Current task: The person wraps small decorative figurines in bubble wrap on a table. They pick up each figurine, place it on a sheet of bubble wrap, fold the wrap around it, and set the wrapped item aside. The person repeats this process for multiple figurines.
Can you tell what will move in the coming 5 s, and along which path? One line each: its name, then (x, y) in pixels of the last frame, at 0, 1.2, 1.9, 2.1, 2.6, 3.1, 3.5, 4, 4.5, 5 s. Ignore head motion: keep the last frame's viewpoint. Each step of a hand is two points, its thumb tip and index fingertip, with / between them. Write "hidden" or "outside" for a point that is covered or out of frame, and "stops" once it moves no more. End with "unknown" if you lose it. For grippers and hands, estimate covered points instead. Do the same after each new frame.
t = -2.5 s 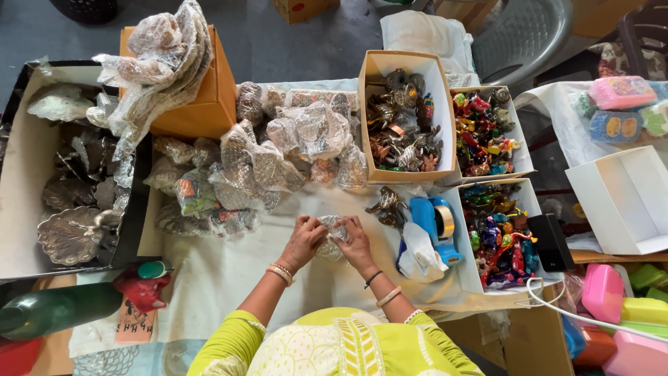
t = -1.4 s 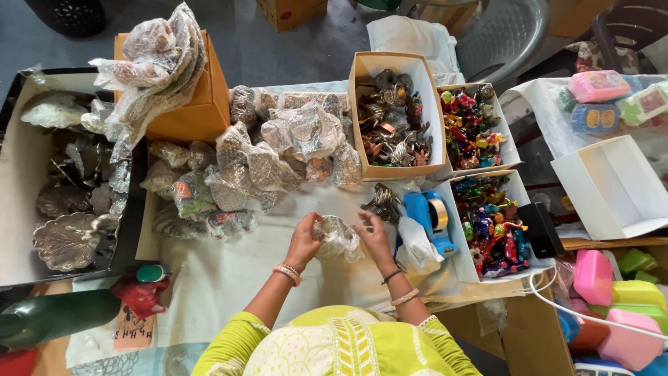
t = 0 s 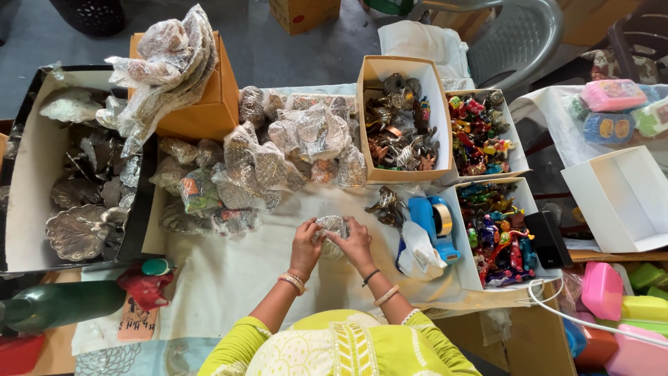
left hand: (323, 236)/(321, 227) (321, 230)/(315, 228) (322, 231)/(315, 230) (317, 230)/(314, 228) (321, 247)/(308, 241) (324, 240)/(317, 216) (322, 239)/(329, 226) (327, 241)/(339, 227) (333, 248)/(337, 228) (335, 250)/(338, 230)
right hand: (328, 234)/(342, 220) (326, 237)/(341, 222) (326, 238)/(341, 221) (327, 237)/(342, 222) (325, 240)/(339, 224) (328, 233)/(339, 217) (365, 220)/(365, 208) (350, 239)/(352, 233) (361, 260)/(353, 233) (350, 238)/(351, 221)

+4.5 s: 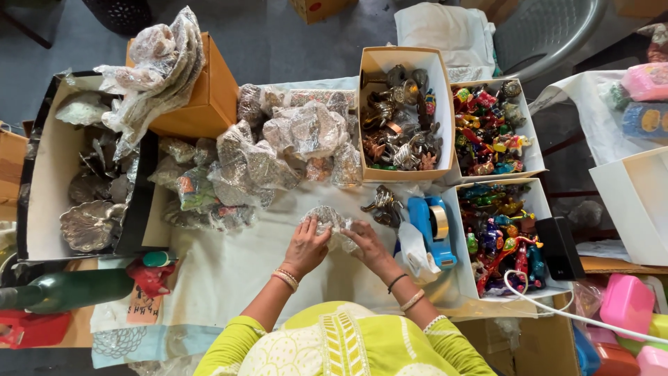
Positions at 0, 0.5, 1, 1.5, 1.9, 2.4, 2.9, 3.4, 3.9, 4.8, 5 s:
right hand: (352, 259)/(342, 231) (341, 236)/(342, 219) (343, 234)/(342, 228) (344, 233)/(344, 220) (343, 231)/(342, 223) (348, 233)/(345, 224) (344, 235)/(352, 236) (345, 238)/(358, 242) (345, 239)/(354, 244) stops

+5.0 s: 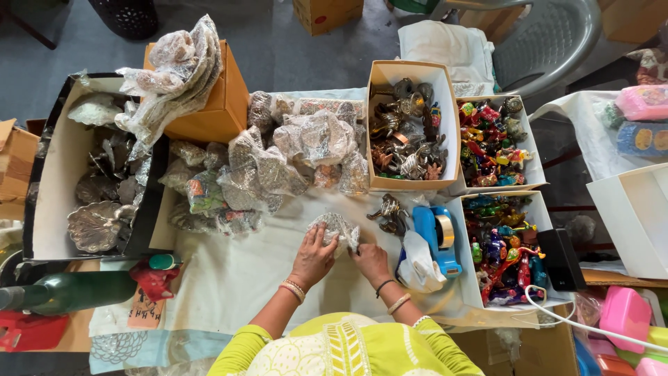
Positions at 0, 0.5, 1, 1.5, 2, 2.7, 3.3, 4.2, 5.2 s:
bubble-wrapped silver figurine: (334, 229) (331, 227) (320, 229) (329, 247) (331, 244) (305, 237) (246, 240) (235, 222) (229, 214)
left hand: (331, 255)/(336, 235) (330, 254)/(335, 233) (320, 247)/(304, 217) (313, 236)/(318, 225) (308, 234)/(319, 232) (281, 232)/(304, 224) (223, 239)/(244, 228) (214, 222)/(208, 220) (243, 229)/(213, 207)
right hand: (348, 248)/(359, 256) (335, 264)/(334, 232) (335, 234)/(327, 217) (336, 242)/(332, 230) (344, 238)/(333, 237) (355, 240)/(354, 233) (354, 249)/(354, 238) stops

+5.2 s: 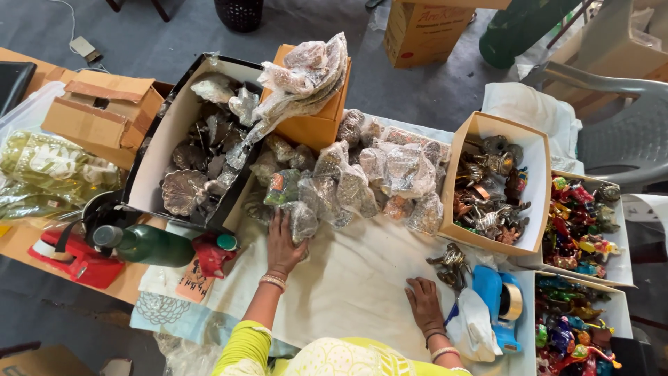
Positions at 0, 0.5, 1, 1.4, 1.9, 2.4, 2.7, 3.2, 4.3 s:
heap of crumpled plastic wrap: (188, 353) (188, 353) (188, 353) (188, 353) (188, 353) (188, 353) (188, 353) outside outside
left hand: (307, 239)/(287, 210) (315, 246)/(294, 216) (295, 256)/(272, 233) (321, 242)/(295, 202) (313, 240)/(293, 197) (298, 245)/(276, 211) (241, 312)/(248, 320) (251, 335)/(249, 324) (269, 347)/(258, 350)

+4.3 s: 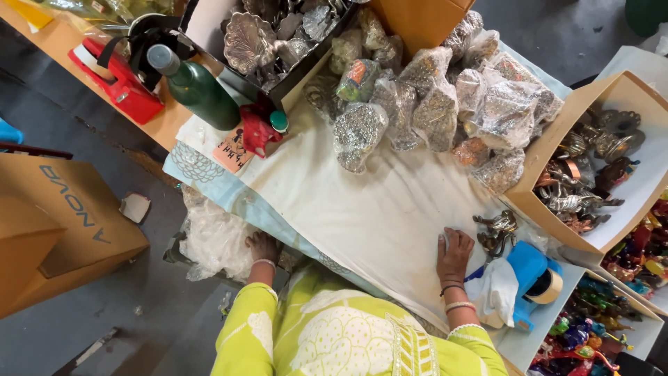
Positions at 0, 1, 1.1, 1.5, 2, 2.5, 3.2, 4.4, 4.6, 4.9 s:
clear plastic wrap sheet: hidden hidden hidden hidden hidden hidden hidden (270, 235) (266, 240) (258, 248)
heap of crumpled plastic wrap: (217, 239) (225, 239) (226, 236) (228, 235) (228, 234) (230, 239) (244, 249) (228, 239) stops
left hand: (280, 239)/(268, 237) (244, 256)/(235, 240) (243, 253)/(236, 238) (239, 248)/(240, 241) (240, 247)/(240, 238) (244, 228)/(220, 222) (237, 219)/(219, 221) (275, 237)/(268, 224) (264, 242)/(255, 230) (246, 249)/(250, 237)
right hand: (440, 237)/(445, 228) (442, 236)/(447, 227) (443, 236)/(448, 227) (448, 238)/(454, 229) (449, 237)/(455, 228) (451, 236)/(457, 227) (453, 235)/(459, 226) (451, 236)/(457, 227) stops

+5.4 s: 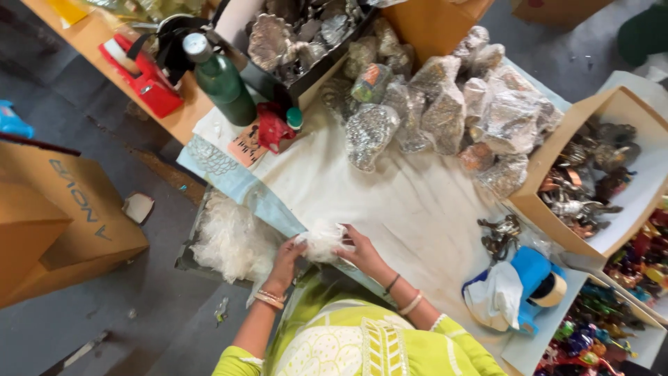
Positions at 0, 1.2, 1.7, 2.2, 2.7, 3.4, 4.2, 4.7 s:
clear plastic wrap sheet: (324, 241) (421, 238) (443, 247) (448, 239) (442, 245) (438, 237) (428, 229) (434, 243)
left hand: (305, 243)/(313, 235) (387, 216)/(377, 225) (414, 249)/(423, 240) (411, 216)/(412, 212) (391, 251)/(402, 248) (401, 236)/(412, 226) (389, 265)/(409, 259) (452, 234)/(463, 216)
right hand: (334, 250)/(338, 227) (462, 249)/(456, 244) (481, 260)/(476, 253) (488, 267)/(492, 262) (483, 279)/(488, 272) (454, 272)/(473, 269) (450, 253)/(450, 253) (457, 247)/(451, 247)

